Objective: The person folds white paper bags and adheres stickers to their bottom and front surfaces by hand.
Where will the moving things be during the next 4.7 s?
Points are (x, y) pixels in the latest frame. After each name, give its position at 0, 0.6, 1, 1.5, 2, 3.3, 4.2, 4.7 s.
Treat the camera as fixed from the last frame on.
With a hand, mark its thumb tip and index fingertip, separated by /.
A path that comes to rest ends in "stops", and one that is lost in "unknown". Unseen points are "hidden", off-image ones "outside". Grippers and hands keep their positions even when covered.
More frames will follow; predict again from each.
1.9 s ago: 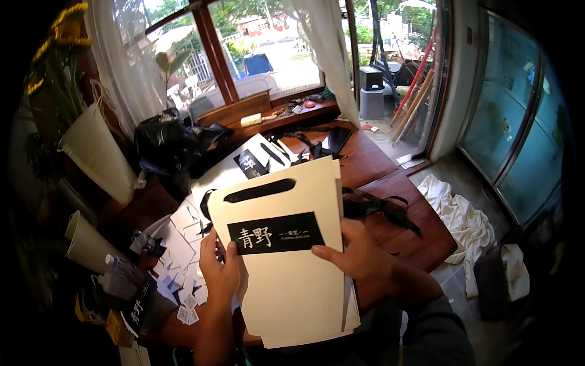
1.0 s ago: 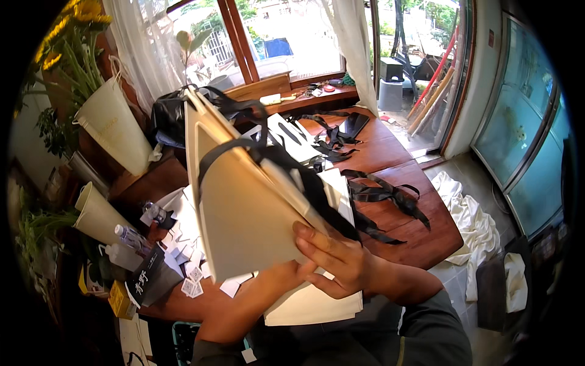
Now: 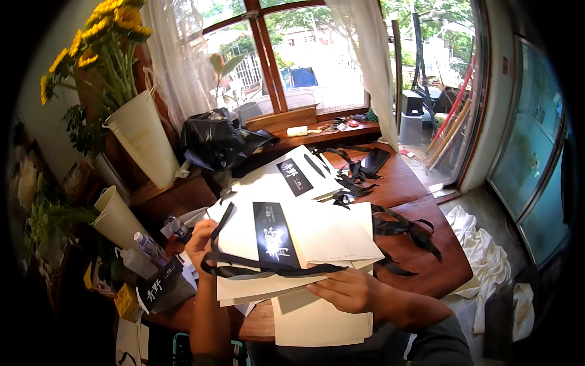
cream paper bag with black label and ribbon handles: (292, 242) (290, 250) (287, 238) (287, 259) (265, 284) (242, 286) (256, 298) (273, 279)
left hand: (218, 236)/(220, 234) (231, 256)/(240, 249) (246, 266)/(251, 253) (247, 262)/(249, 248) (187, 243)/(186, 227) (223, 234)/(221, 213) (221, 242)/(216, 218) (221, 245)/(217, 220)
right hand: (326, 291)/(311, 283) (322, 305)/(310, 301) (318, 328)/(303, 326) (359, 233)/(376, 202) (328, 285)/(358, 219) (299, 314)/(296, 345) (339, 297)/(347, 299) (363, 306)/(386, 236)

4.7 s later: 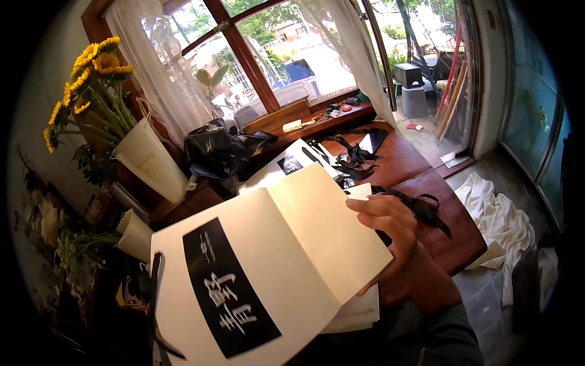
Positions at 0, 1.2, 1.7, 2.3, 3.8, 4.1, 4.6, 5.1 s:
cream paper bag with black label and ribbon handles: (261, 270) (246, 210) (275, 189) (279, 198) stops
square QR code sticker: hidden hidden hidden (220, 300) (322, 272) (315, 279) (312, 273) (314, 272)
left hand: (221, 246)/(217, 224) (117, 202)/(138, 173) (284, 267)/(278, 249) (226, 297)/(218, 289) (310, 285)/(313, 283) (309, 282)/(313, 281) (312, 281)/(311, 276) (314, 281)/(312, 276)
right hand: (352, 292)/(366, 219) (355, 218)/(368, 219) (344, 249)/(348, 237) (345, 291)/(355, 279) (319, 276)/(324, 266) (325, 281)/(314, 275) (324, 278)/(313, 271) (329, 279)/(317, 272)

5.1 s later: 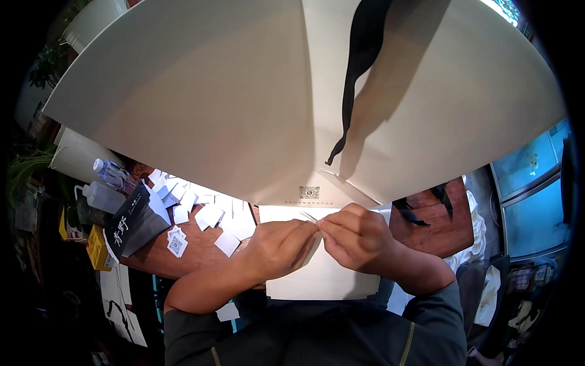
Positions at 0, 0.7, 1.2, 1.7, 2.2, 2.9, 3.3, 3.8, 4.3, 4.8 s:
square QR code sticker: (315, 221) (325, 237) (313, 264) (316, 230) (312, 235) (316, 210) (314, 203) (310, 197) stops
left hand: (310, 232)/(313, 227) (175, 179)/(172, 183) (299, 252)/(297, 259) (299, 241)/(299, 232) (300, 237)/(297, 231) (299, 218)/(295, 208) (300, 213)/(297, 213) (301, 206)/(293, 209) (299, 204)/(294, 208) (301, 200)/(295, 205)
right hand: (331, 233)/(323, 224) (339, 238)/(338, 235) (336, 252)/(329, 248) (319, 247)/(332, 241) (323, 244)/(330, 238) (324, 222)/(330, 228) (320, 218)/(324, 223) (316, 223)/(322, 218) (316, 223)/(323, 214) (318, 221)/(323, 211)

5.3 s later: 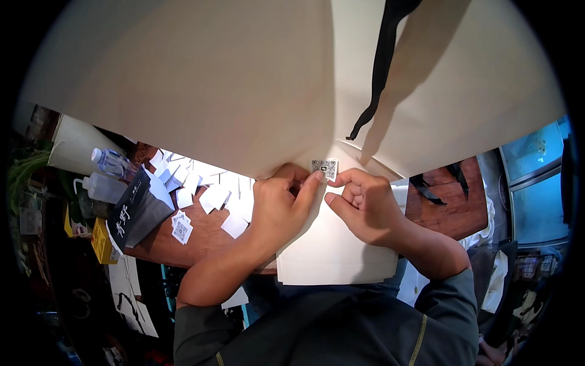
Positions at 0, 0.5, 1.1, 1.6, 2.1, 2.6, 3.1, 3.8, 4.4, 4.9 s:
cream paper bag with black label and ribbon handles: (318, 81) (318, 81) (318, 81) (318, 81) (318, 81) (312, 69) (306, 55) (321, 66) (302, 80) (253, 51)
square QR code sticker: (324, 169) (326, 169) (327, 168) (326, 167) (325, 163) (319, 159) (316, 161) (347, 167) hidden hidden
left hand: (316, 176)/(307, 181) (318, 175)/(309, 180) (319, 173)/(309, 180) (318, 173)/(308, 176) (331, 197)/(332, 174) (330, 197)/(332, 175) (203, 150)/(218, 129) (251, 144)/(232, 118) (257, 153)/(258, 141) (220, 139)/(197, 125)
right hand: (331, 201)/(338, 190) (333, 199)/(337, 188) (332, 201)/(338, 188) (334, 202)/(341, 189) (374, 209)/(388, 210) (372, 161)/(379, 145) (377, 162)/(380, 149) (385, 138)/(382, 119) (388, 184)/(379, 124) (358, 165)/(371, 114)

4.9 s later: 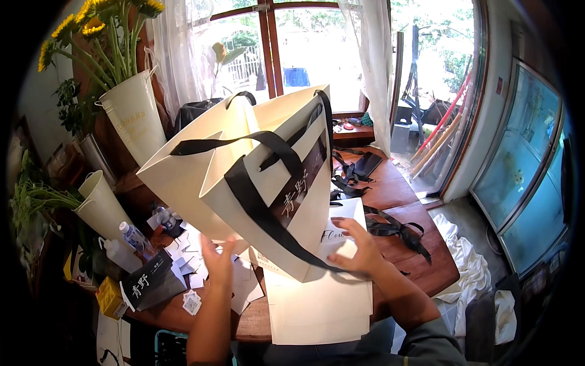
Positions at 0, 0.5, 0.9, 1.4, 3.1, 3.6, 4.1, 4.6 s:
cream paper bag with black label and ribbon handles: (256, 183) (317, 184) (315, 202) stops
square QR code sticker: hidden hidden hidden (190, 302) (319, 280) (305, 282) (307, 285) (313, 288)
left hand: (229, 240)/(211, 228) (271, 259)/(273, 241) (212, 255)/(209, 244) (198, 306)/(185, 302) (303, 296)/(306, 294) (300, 289)/(302, 287) (303, 291)/(304, 289) (299, 300)/(298, 297)
right hand: (329, 258)/(336, 221) (337, 288)/(352, 245) (360, 281)/(392, 270) (366, 304)/(391, 293) (317, 279)/(318, 277) (313, 289)/(311, 279) (313, 291)/(312, 283) (321, 293)/(323, 290)

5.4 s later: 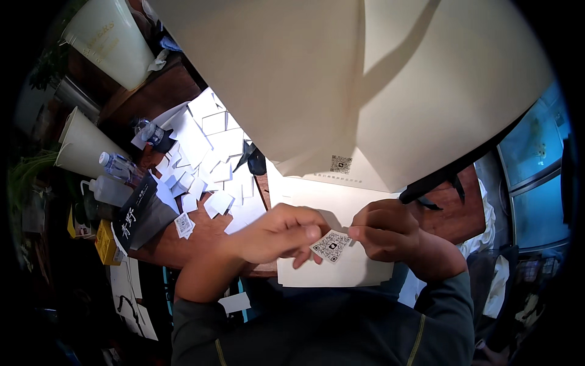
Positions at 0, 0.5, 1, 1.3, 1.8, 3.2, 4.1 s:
square QR code sticker: (332, 245) (327, 222) (337, 224) (330, 225) (331, 201) (334, 169) (332, 166)
left hand: (317, 230)/(323, 243) (318, 225)/(316, 225) (317, 219)/(323, 194) (321, 230)/(325, 219) (317, 208)/(314, 203) (326, 172)/(321, 177) (323, 169)/(320, 175)
right hand: (347, 227)/(352, 225) (336, 237)/(341, 219) (344, 233)/(351, 225) (337, 230)/(346, 223) (337, 210)/(343, 208) (382, 171)/(397, 172) (385, 173)/(398, 179)

